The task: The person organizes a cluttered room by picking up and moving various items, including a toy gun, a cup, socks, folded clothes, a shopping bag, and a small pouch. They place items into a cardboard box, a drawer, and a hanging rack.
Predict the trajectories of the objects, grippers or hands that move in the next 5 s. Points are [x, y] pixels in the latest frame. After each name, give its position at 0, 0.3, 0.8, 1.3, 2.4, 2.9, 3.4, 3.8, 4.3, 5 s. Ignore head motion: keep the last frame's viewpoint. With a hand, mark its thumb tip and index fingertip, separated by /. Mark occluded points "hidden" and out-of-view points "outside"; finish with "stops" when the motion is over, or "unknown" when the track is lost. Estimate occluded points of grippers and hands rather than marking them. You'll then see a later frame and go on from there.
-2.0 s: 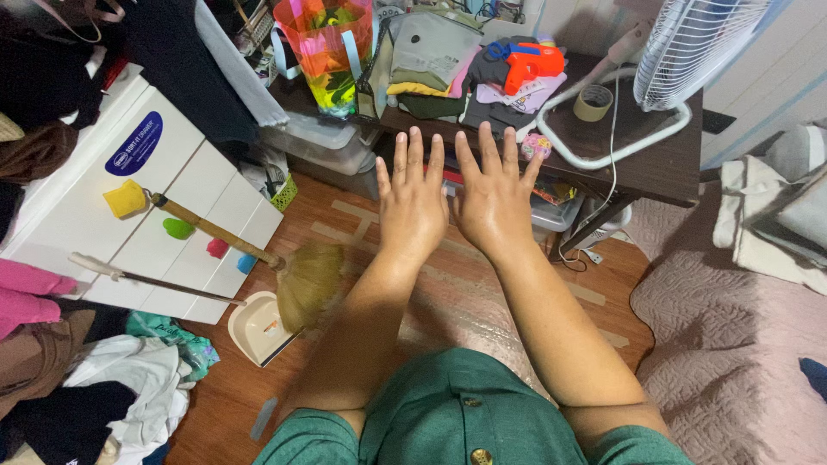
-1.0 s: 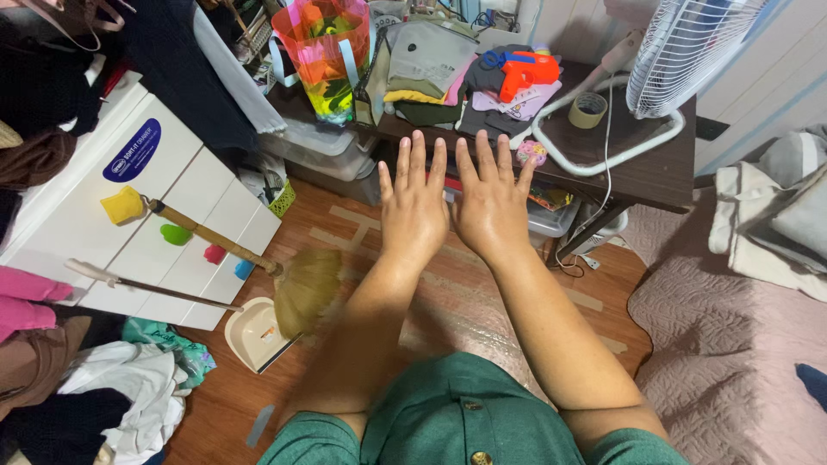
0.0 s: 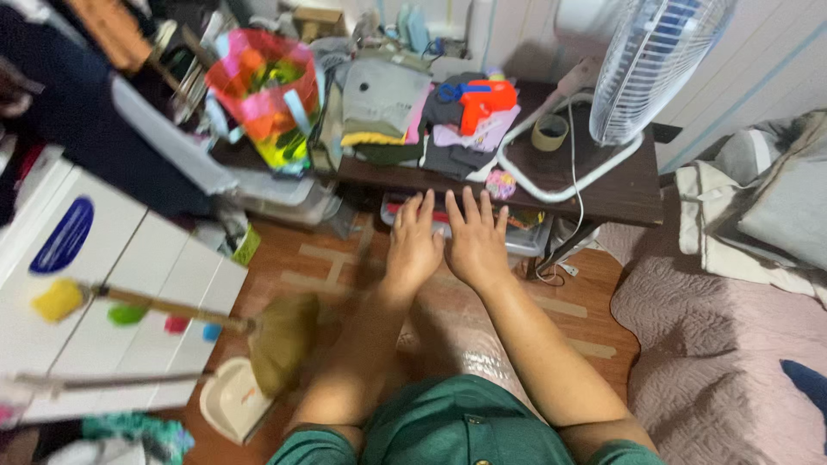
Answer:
small pink multicolored toy: [500, 185] [500, 185] [502, 172] [499, 172] [453, 130] [409, 136] [341, 202] [237, 371] outside outside
roll of tape: [550, 132] [550, 132] [550, 132] [550, 132] [478, 129] [418, 158] [357, 214] [258, 360] outside outside
orange and blue toy gun: [482, 101] [482, 101] [482, 101] [482, 101] [482, 101] [476, 104] [484, 100] [302, 171] outside outside
left hand: [441, 231]/[427, 190] [459, 194]/[451, 167] [491, 180]/[487, 174] [500, 176]/[494, 176] [443, 123]/[451, 126] [401, 134]/[398, 131] [332, 208]/[327, 204] [227, 385]/[217, 377] outside outside
right hand: [445, 236]/[451, 190] [475, 204]/[488, 166] [508, 189]/[521, 178] [505, 178]/[516, 168] [475, 127]/[485, 114] [459, 111]/[485, 94] [457, 116]/[472, 100] [308, 228]/[308, 198] outside outside

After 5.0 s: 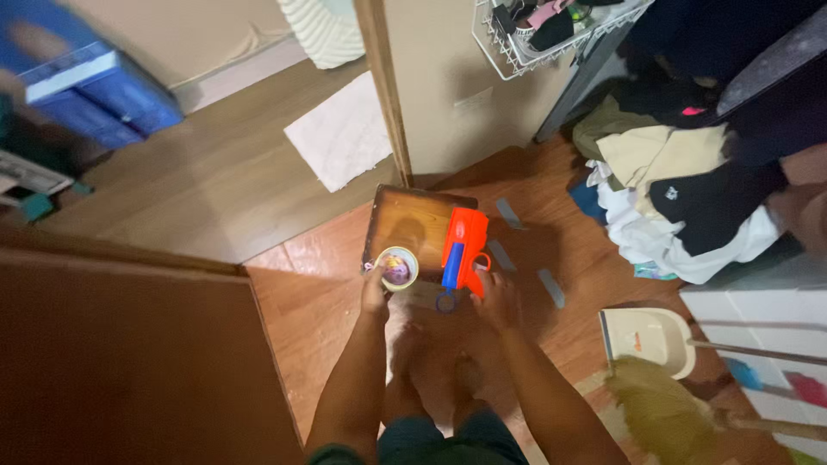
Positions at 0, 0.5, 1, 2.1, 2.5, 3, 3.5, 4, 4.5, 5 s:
small pink multicolored toy: [394, 269] [386, 213] [393, 217] hidden hidden hidden hidden hidden hidden hidden
roll of tape: [397, 269] [388, 209] [395, 218] hidden hidden hidden hidden hidden hidden hidden
orange and blue toy gun: [463, 249] [434, 216] [439, 220] hidden hidden hidden hidden hidden hidden hidden
left hand: [382, 264]/[390, 258] [379, 205]/[382, 201] [399, 216]/[373, 210] outside outside outside outside outside outside unknown
right hand: [472, 294]/[478, 266] [436, 254]/[444, 229] [442, 257]/[450, 232] outside outside outside outside outside outside outside

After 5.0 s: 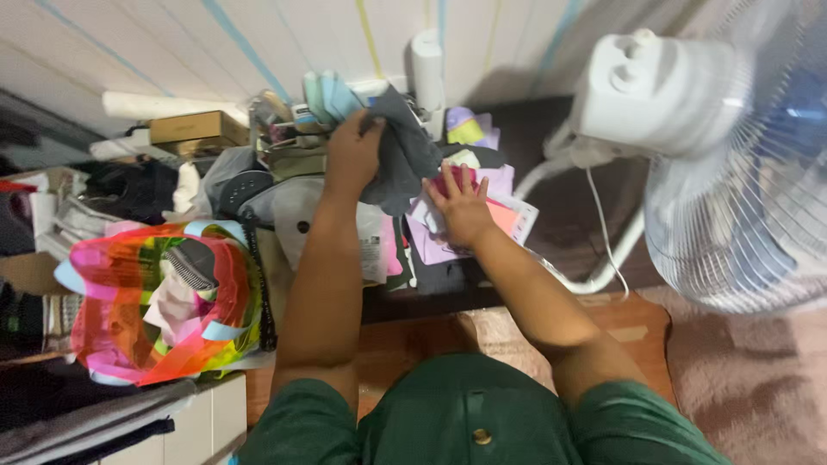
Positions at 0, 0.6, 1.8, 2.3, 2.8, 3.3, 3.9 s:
dark gray folded shirt: [401, 152] [386, 155] [467, 241] stops
bundle of pink and white socks: [455, 180] [453, 155] outside outside outside outside outside
straw broom: outside outside outside outside outside outside [280, 450]
left hand: [378, 118]/[376, 110] [365, 130]/[373, 126] outside outside outside outside outside
right hand: [439, 243]/[425, 179] [451, 175]/[460, 153] outside outside outside outside outside

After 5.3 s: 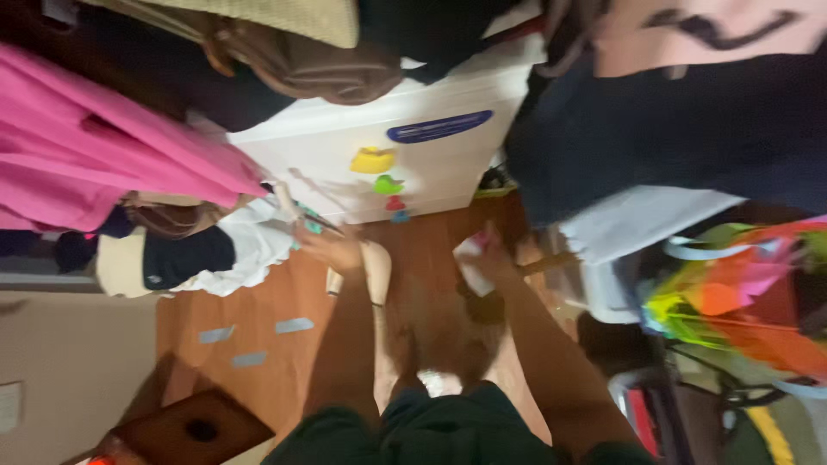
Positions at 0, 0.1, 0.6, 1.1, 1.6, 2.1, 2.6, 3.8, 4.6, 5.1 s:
bundle of pink and white socks: [474, 260] [486, 242] [500, 260] [577, 334] [616, 401] [591, 399] [484, 261] [463, 139] [411, 112] hidden
cream long-handled dustpan: [363, 271] [365, 268] [369, 261] [465, 322] [518, 327] [547, 319] stops
white drawer with yellow handle: [377, 150] [377, 150] [377, 150] [377, 150] [377, 150] [377, 150] [377, 150] [476, 207] [414, 154] [392, 136]
left hand: [348, 215]/[303, 223] [310, 205]/[259, 217] [353, 211]/[346, 208] [510, 288]/[499, 281] [629, 351]/[610, 324] [608, 328]/[602, 314] [380, 175]/[364, 165] [483, 254]/[485, 245] [393, 169]/[406, 173] [374, 137]/[383, 138]
right hand: [460, 250]/[470, 231] [472, 229]/[485, 215] [493, 246]/[512, 243] [561, 323]/[602, 303] [594, 393]/[633, 366] [570, 401]/[588, 360] [468, 257]/[488, 223] [464, 183]/[466, 102] [427, 170]/[434, 158] [397, 145]/[406, 123]

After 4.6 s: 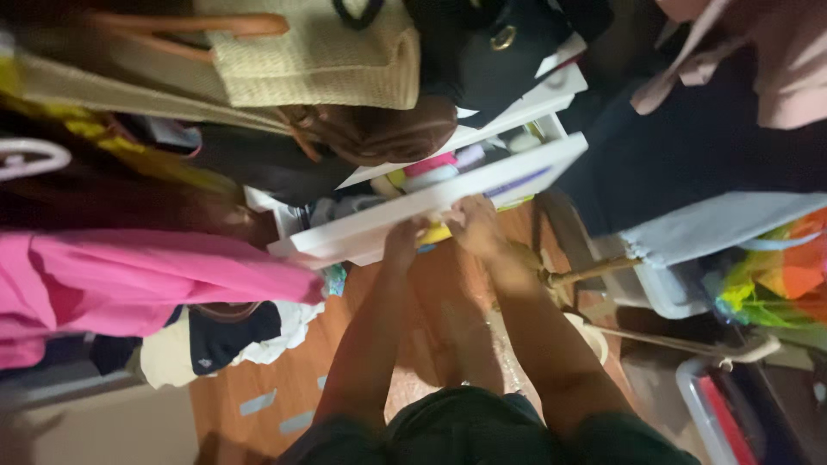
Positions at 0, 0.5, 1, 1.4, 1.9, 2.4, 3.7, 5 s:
white drawer with yellow handle: [437, 207] [412, 191] [389, 167] stops
left hand: [415, 220]/[427, 221] [393, 190]/[402, 190] [543, 337]/[542, 333] outside outside outside outside outside
right hand: [450, 221]/[457, 209] [420, 201]/[426, 178] [553, 372]/[557, 365] outside outside outside outside outside

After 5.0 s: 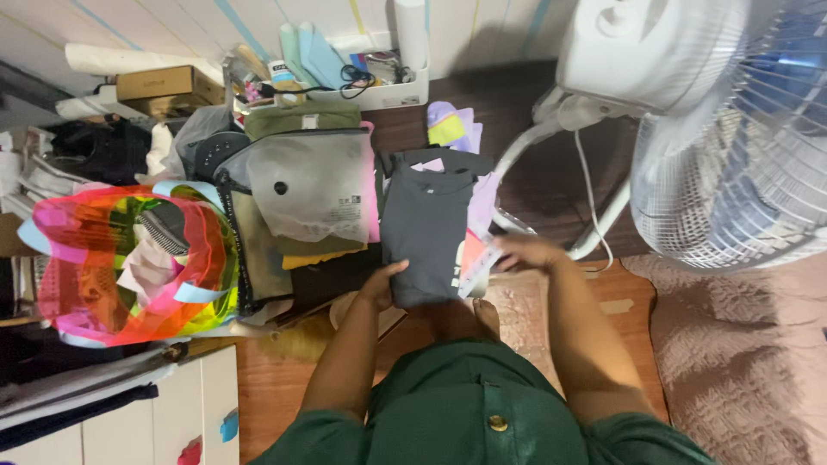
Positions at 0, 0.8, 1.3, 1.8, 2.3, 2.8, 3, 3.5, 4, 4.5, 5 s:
dark gray folded shirt: [425, 230] [445, 245] outside outside outside outside outside outside outside outside hidden
flat pink and white packet: [477, 261] [468, 349] [459, 433] outside outside outside hidden hidden hidden hidden hidden
stack of folded lilac and dark clothes: [434, 230] [450, 244] [388, 403] outside outside outside outside outside outside outside outside
purple and yellow socks: [451, 128] [447, 134] [334, 225] outside outside outside outside outside outside outside outside
left hand: [405, 258]/[413, 257] [427, 276]/[431, 255] outside/[366, 460] outside outside outside outside outside outside outside outside
right hand: [497, 243]/[495, 247] [453, 154]/[467, 149] [350, 230]/[328, 212] outside outside outside outside outside outside outside outside

